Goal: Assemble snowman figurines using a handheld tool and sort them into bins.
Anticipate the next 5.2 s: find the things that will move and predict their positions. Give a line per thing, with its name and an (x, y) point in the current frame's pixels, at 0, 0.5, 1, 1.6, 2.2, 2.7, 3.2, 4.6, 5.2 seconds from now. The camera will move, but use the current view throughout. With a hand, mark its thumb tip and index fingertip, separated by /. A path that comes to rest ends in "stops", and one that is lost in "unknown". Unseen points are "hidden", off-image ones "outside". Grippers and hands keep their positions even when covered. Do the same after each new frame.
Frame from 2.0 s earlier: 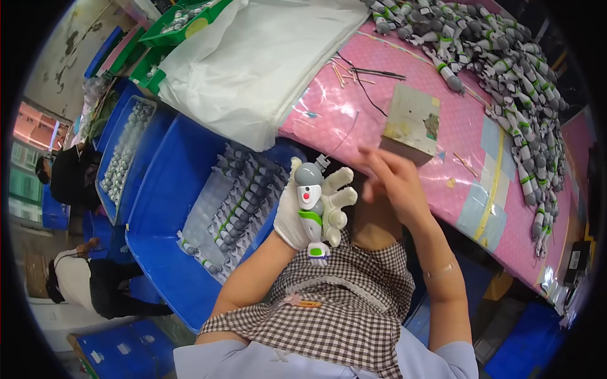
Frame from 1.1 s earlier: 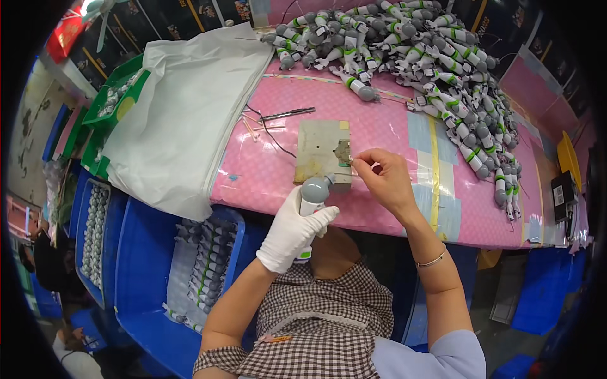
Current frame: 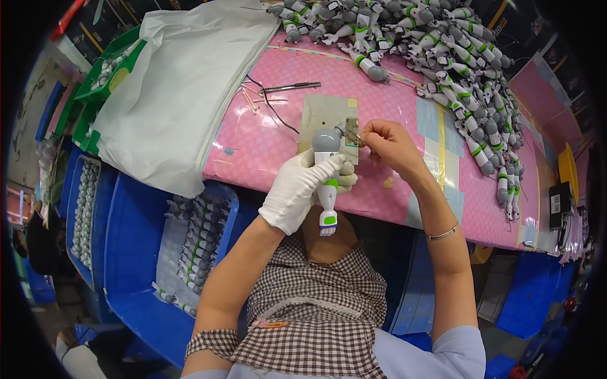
white and green toy arm with grey ball joint: (327, 180) (332, 181) (184, 304) hidden hidden hidden hidden hidden hidden
white and green toy arm with grey ball joint: (363, 63) (363, 63) hidden hidden (359, 57) (323, 127) (262, 165) (316, 166) (306, 165)
wooden cotton swab: (386, 158) (386, 158) (386, 158) (386, 158) (386, 158) (389, 155) (391, 154) (332, 153) (353, 150)
left hand: (337, 154)/(342, 155) (332, 161)/(342, 159) (177, 295)/(175, 295) (203, 291)/(201, 277) (170, 268)/(162, 264) (294, 141)/(301, 102) (263, 158)/(271, 153) (321, 179)/(307, 142) (316, 175)/(298, 148)
right hand: (364, 135)/(363, 146) (383, 125)/(381, 131) (389, 110)/(388, 86) (405, 110)/(404, 100) (377, 69)/(383, 58) (352, 160)/(367, 119) (406, 154)/(409, 151) (339, 166)/(335, 155) (361, 154)/(360, 145)

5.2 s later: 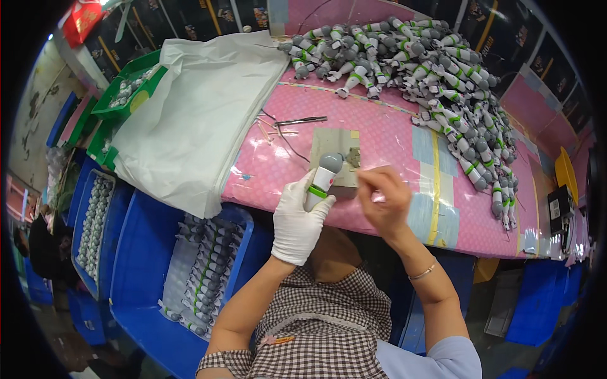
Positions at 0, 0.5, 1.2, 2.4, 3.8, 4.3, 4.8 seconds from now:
white and green toy arm with grey ball joint: (319, 189) (263, 188) (295, 207) (340, 205) (279, 230) (172, 321) (184, 317)
wooden cotton swab: (358, 173) (371, 179) (389, 187) hidden hidden hidden hidden
left hand: (327, 197)/(312, 174) (237, 164)/(260, 149) (274, 174)/(308, 160) (347, 201)/(343, 195) (287, 206)/(298, 202) (190, 321)/(189, 319) (204, 321)/(205, 320)
right hand: (365, 178)/(365, 170) (394, 174)/(393, 164) (318, 251)/(318, 230) (368, 165)/(367, 164) (377, 147)/(373, 127) (381, 129)/(376, 121) (385, 129)/(381, 124)

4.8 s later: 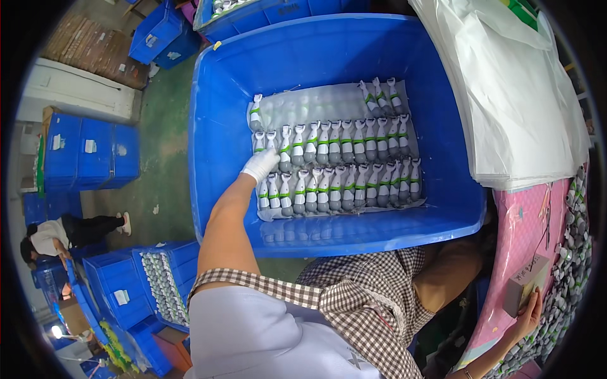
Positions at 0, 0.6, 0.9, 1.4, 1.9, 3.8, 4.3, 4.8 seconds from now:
left hand: (272, 161)/(273, 160) (273, 160)/(267, 155) (276, 157)/(270, 152) (286, 159)/(290, 152) (325, 154)/(328, 149) (366, 158)/(367, 147) (339, 230)/(331, 222) (379, 239)/(365, 230)
right hand: (535, 296)/(537, 289) (533, 303)/(534, 295) (531, 300)/(532, 291) (532, 298)/(534, 290) (532, 299)/(534, 291) (554, 263)/(559, 256) unknown

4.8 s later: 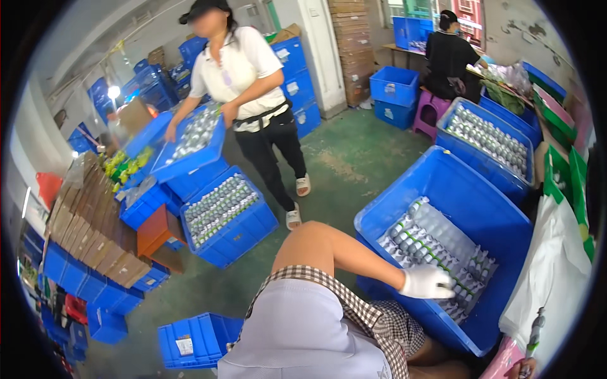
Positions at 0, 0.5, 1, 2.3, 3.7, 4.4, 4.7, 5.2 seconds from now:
white and green toy arm with grey ball joint: (536, 332) (492, 366) (473, 369) outside outside outside (487, 341) (448, 262)
left hand: (448, 300)/(441, 294) (509, 356)/(507, 362) (507, 353)/outside unknown
right hand: (515, 371)/(507, 375) outside outside unknown

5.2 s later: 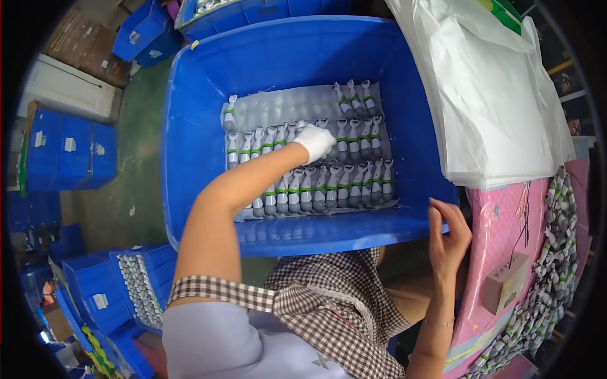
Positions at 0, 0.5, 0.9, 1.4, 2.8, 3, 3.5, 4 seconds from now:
white and green toy arm with grey ball joint: (315, 138) (335, 143) (348, 137) (348, 137) hidden hidden hidden hidden
white and green toy arm with grey ball joint: hidden hidden hidden hidden (545, 255) (543, 262) (526, 303) (520, 283)
left hand: (322, 152)/(323, 147) (339, 154)/(339, 151) (347, 162)/(353, 144) (350, 166)/(355, 145) (351, 117)/(350, 100) (335, 87)/(331, 75) (529, 292)/(528, 283) (525, 273)/(528, 258)
right hand: (437, 212)/(436, 205) (409, 198)/(411, 195) (407, 200)/(409, 195) (409, 202)/(410, 197) (536, 262)/(543, 262) (531, 277)/(533, 277) (498, 322)/(499, 314) (497, 315)/(498, 317)

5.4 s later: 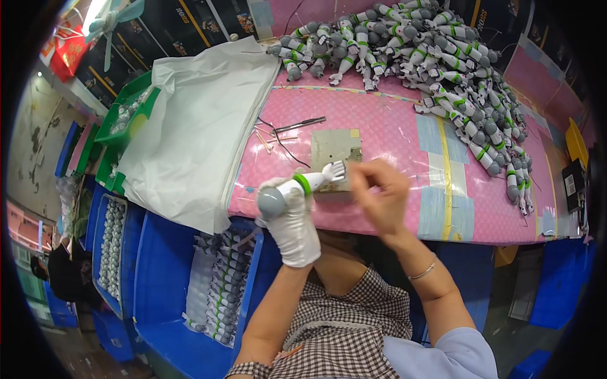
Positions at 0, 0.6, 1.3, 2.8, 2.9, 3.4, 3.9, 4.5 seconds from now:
white and green toy arm with grey ball joint: (300, 186) (301, 188) (336, 240) (346, 194) (334, 202) (188, 315) (197, 308) hidden
left hand: (293, 190)/(279, 178) (267, 159)/(305, 148) (315, 201)/(359, 211) (340, 172)/(356, 172) (332, 181)/(347, 181) (195, 304)/(192, 303) (204, 313)/(204, 309) (197, 295)/(192, 287)
right hand: (353, 173)/(353, 170) (335, 235)/(322, 210) (390, 153)/(376, 144) (371, 154)/(379, 162) (370, 150)/(378, 153) (363, 174)/(358, 162) (402, 150)/(404, 141) (335, 72)/(335, 64)

